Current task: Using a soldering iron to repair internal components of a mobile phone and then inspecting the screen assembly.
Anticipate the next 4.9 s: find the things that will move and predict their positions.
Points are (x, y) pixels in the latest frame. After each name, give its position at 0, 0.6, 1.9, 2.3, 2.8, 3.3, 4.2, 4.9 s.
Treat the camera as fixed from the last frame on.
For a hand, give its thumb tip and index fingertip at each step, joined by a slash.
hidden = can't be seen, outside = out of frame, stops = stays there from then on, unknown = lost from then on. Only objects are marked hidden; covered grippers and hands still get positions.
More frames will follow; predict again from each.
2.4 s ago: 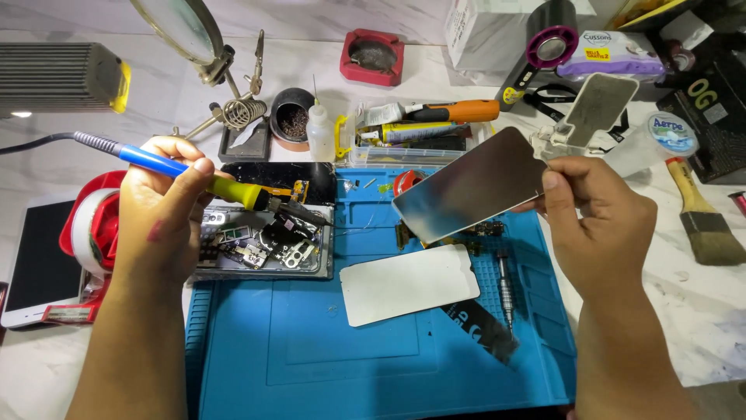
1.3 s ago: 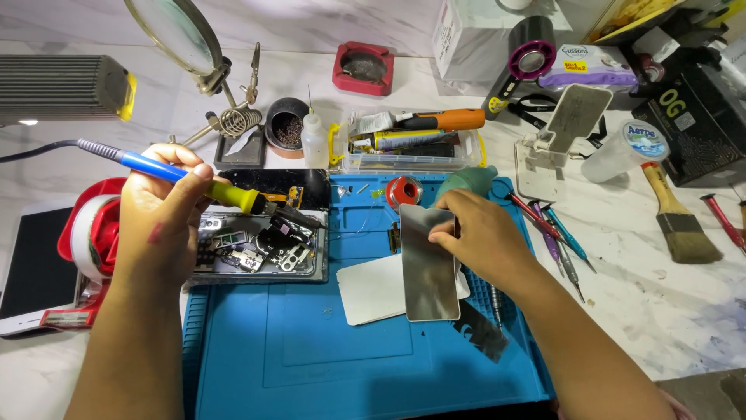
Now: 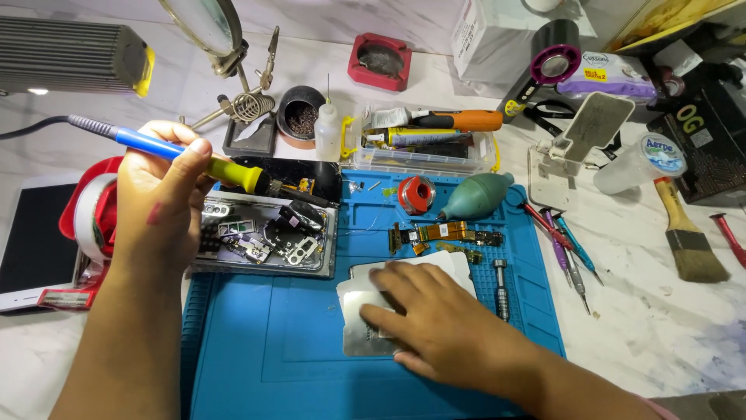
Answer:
blue and yellow soldering iron: (205, 162) (211, 165) (231, 169) stops
silver-backed phone screen panel: (390, 321) (399, 299) stops
black and orange flex cable: (429, 234) (419, 238) (388, 246) (382, 251) (378, 254) (381, 251) (378, 256) (384, 252)
left hand: (207, 146)/(190, 144) (211, 148)/(193, 144) (226, 151)/(222, 149) (230, 152)/(226, 151) (235, 155)/(225, 155) stops
right hand: (395, 359)/(361, 310) (438, 244)/(426, 234) (417, 255)/(407, 244) (417, 260)/(407, 244) (416, 270)/(404, 252) (420, 268)/(410, 249) (417, 271)/(405, 255) (421, 269)/(412, 251)

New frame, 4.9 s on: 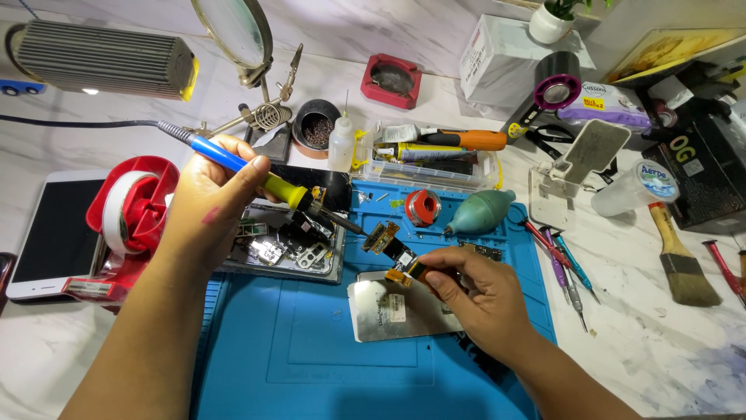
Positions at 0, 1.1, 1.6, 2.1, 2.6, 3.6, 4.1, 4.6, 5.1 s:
black and orange flex cable: (402, 255) (404, 250) (404, 251) (405, 252) (424, 244) (403, 246) (409, 242) (403, 247) (404, 248)
right hand: (430, 277)/(422, 259) (434, 275)/(425, 258) (435, 276)/(425, 257) (433, 276)/(427, 258) (436, 262)/(437, 251) (419, 278)/(409, 254) (422, 271)/(413, 248) (418, 278)/(407, 255) (420, 281)/(410, 256)

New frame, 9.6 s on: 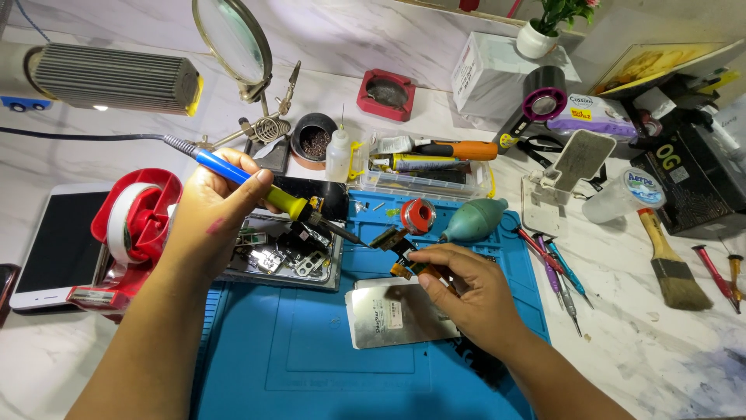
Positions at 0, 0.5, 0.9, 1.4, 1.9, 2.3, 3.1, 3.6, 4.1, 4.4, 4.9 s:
black and orange flex cable: (406, 250) (406, 249) (402, 251) (399, 252) (396, 256) (393, 260) (397, 256) stops
right hand: (422, 278)/(411, 256) (422, 277)/(411, 257) (421, 275)/(408, 255) (417, 274)/(405, 256) (415, 278)/(403, 260) (413, 281)/(398, 265) (414, 279)/(403, 261) stops

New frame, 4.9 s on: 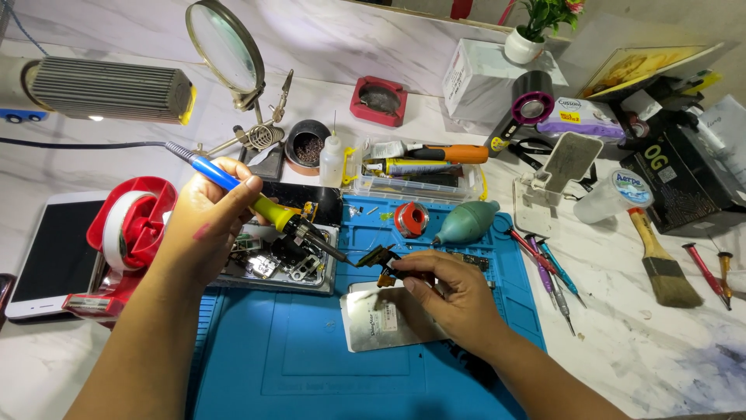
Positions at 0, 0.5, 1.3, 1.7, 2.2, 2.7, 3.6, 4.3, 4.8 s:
blue and yellow soldering iron: (249, 198) (250, 198) (186, 166) (184, 162) (215, 159) (216, 157) (224, 153) (227, 149) (223, 145)
black and orange flex cable: (390, 260) (390, 261) (404, 241) (406, 240) (406, 242) (408, 241) stops
left hand: (260, 183)/(253, 183) (260, 184)/(253, 182) (180, 153)/(162, 164) (184, 156)/(166, 163) (215, 161)/(204, 151) (214, 162)/(206, 152) (222, 151)/(218, 148) (224, 146)/(220, 143) (221, 142)/(215, 141)
right hand: (406, 283)/(396, 265) (406, 282)/(394, 266) (419, 270)/(410, 247) (420, 270)/(413, 247) (421, 271)/(411, 248) (426, 272)/(415, 246) stops

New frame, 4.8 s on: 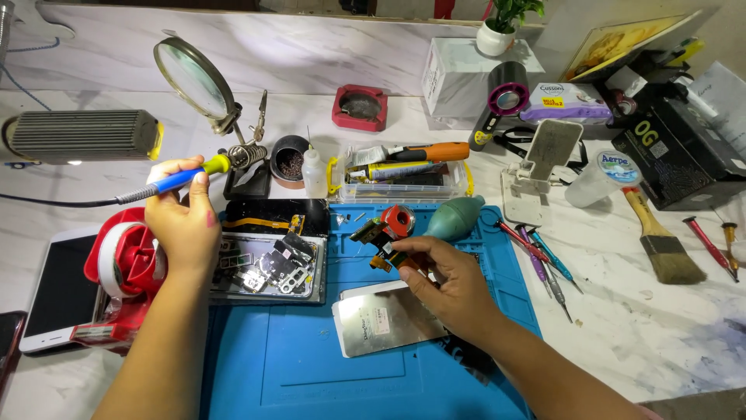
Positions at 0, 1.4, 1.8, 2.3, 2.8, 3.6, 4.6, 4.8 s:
blue and yellow soldering iron: (200, 170) (187, 166) (183, 168) stops
silver-backed phone screen panel: (389, 321) (389, 321) (389, 321) (389, 321) (409, 314) (400, 321) (415, 280) (403, 265)
white phone-shaped backlight sheet: (366, 291) (366, 291) (366, 291) (366, 291) (413, 281) (416, 350) (410, 286) (409, 268)
black and orange flex cable: (385, 244) (397, 239) (395, 242) (406, 237) (449, 205) (409, 247) (400, 251) (400, 251)
soldering stand with magnifying glass: (241, 149) (213, 150) stops
left hand: (198, 167)/(192, 167) (189, 168)/(184, 165) (188, 177)/(155, 155) (253, 220)/(198, 176) (382, 369)/(398, 289) (373, 358)/(399, 295) (390, 309)/(379, 309) (390, 296)/(378, 297)
right hand: (402, 269)/(392, 245) (414, 267)/(401, 245) (412, 268)/(400, 249) (420, 257)/(409, 239) (456, 233)/(451, 213) (420, 262)/(418, 256) (422, 273)/(455, 215) (401, 312)/(447, 208)

